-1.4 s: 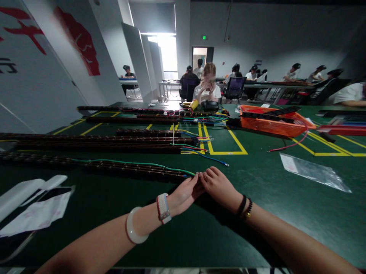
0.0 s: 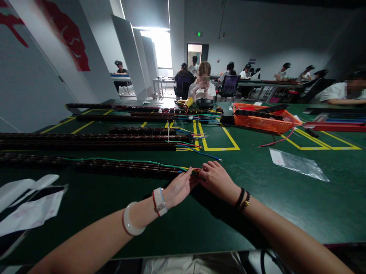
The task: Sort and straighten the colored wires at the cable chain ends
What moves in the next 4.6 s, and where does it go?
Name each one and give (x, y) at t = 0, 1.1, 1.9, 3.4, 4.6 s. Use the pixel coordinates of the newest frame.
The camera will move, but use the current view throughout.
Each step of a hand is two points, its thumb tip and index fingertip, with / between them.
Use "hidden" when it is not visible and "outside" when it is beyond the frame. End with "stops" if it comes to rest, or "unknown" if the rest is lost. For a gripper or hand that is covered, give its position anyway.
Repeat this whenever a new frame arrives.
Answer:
left hand: (194, 168)/(200, 169) (195, 171)/(198, 170) (194, 169)/(199, 171) (194, 170)/(201, 176) (204, 179)/(203, 201)
right hand: (200, 179)/(201, 178) (200, 167)/(207, 169) (199, 165)/(204, 167) (202, 175)/(201, 168) (200, 180)/(197, 178)

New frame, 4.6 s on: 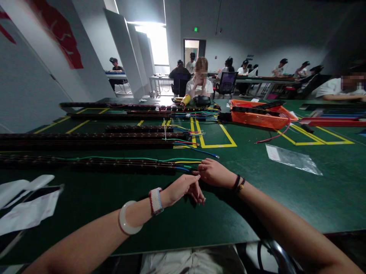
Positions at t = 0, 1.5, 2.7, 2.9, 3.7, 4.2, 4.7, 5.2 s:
long black cable chain with colored wires: (94, 165) (95, 165) (94, 165) (95, 165) (87, 164) (92, 164) (92, 164) (95, 165)
left hand: (200, 175)/(199, 197) (198, 174)/(206, 179) (190, 165)/(199, 168) (189, 164)/(198, 167) (190, 165)/(197, 169) (191, 167)/(198, 168) stops
right hand: (197, 177)/(194, 175) (192, 169)/(196, 169) (204, 186)/(209, 181) (209, 188)/(215, 184) (206, 148)/(212, 151) (202, 158)/(209, 160) (197, 173)/(200, 172) (199, 163)/(198, 164)

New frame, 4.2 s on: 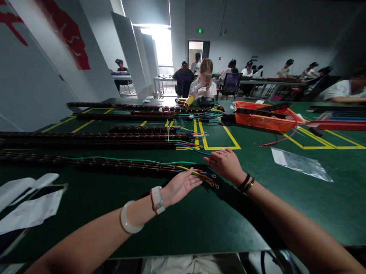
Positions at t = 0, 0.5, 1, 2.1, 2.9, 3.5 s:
long black cable chain with colored wires: (94, 164) (95, 164) (98, 165) (98, 166) (89, 165) (81, 165)
right hand: (205, 160)/(212, 163) (199, 176)/(202, 175) (202, 166)/(201, 167) (201, 171)/(199, 173) (200, 174)/(198, 174) (199, 179)/(195, 175)

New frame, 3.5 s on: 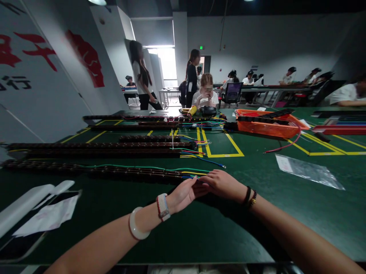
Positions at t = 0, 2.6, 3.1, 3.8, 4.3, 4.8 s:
long black cable chain with colored wires: (98, 172) (101, 166) (140, 153) (97, 155) stops
right hand: (204, 186)/(199, 182) (177, 168)/(181, 161) (172, 164)/(178, 156) (182, 142)/(183, 137) unknown

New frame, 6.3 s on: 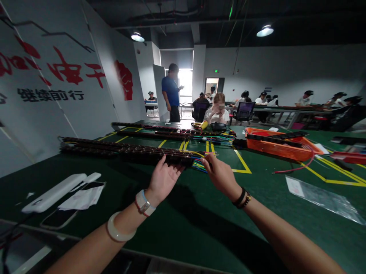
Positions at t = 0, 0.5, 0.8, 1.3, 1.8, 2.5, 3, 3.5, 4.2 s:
short black cable chain with colored wires: (157, 157) (152, 174) (152, 175) (151, 174) (149, 174) (144, 173) (144, 173) (147, 174) (149, 174)
left hand: (167, 156)/(176, 154) (173, 188)/(178, 187) (195, 204)/(206, 212) (216, 200)/(224, 209) (209, 193)/(215, 194) (202, 187)/(207, 186) (202, 187)/(204, 185) (200, 188)/(202, 185) (202, 184)/(206, 187)
right hand: (202, 161)/(205, 162) (199, 182)/(202, 185) (198, 183)/(203, 188) (198, 187)/(201, 190) (199, 187)/(203, 190) (200, 186)/(201, 186) (200, 188)/(202, 189) (201, 191)/(202, 188) (206, 181)/(207, 183)

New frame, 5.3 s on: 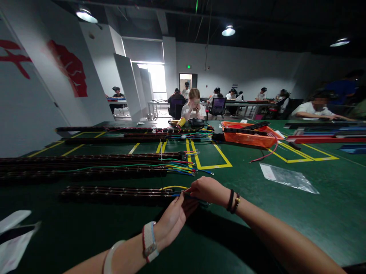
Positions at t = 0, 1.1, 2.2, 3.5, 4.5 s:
left hand: (187, 193)/(192, 192) (185, 193)/(192, 194) (188, 191)/(202, 213) (190, 193)/(201, 214) (185, 192)/(189, 190)
right hand: (192, 194)/(195, 195) (192, 192)/(198, 192) (193, 198)/(185, 194) (185, 190)/(186, 191) (187, 196)/(181, 189)

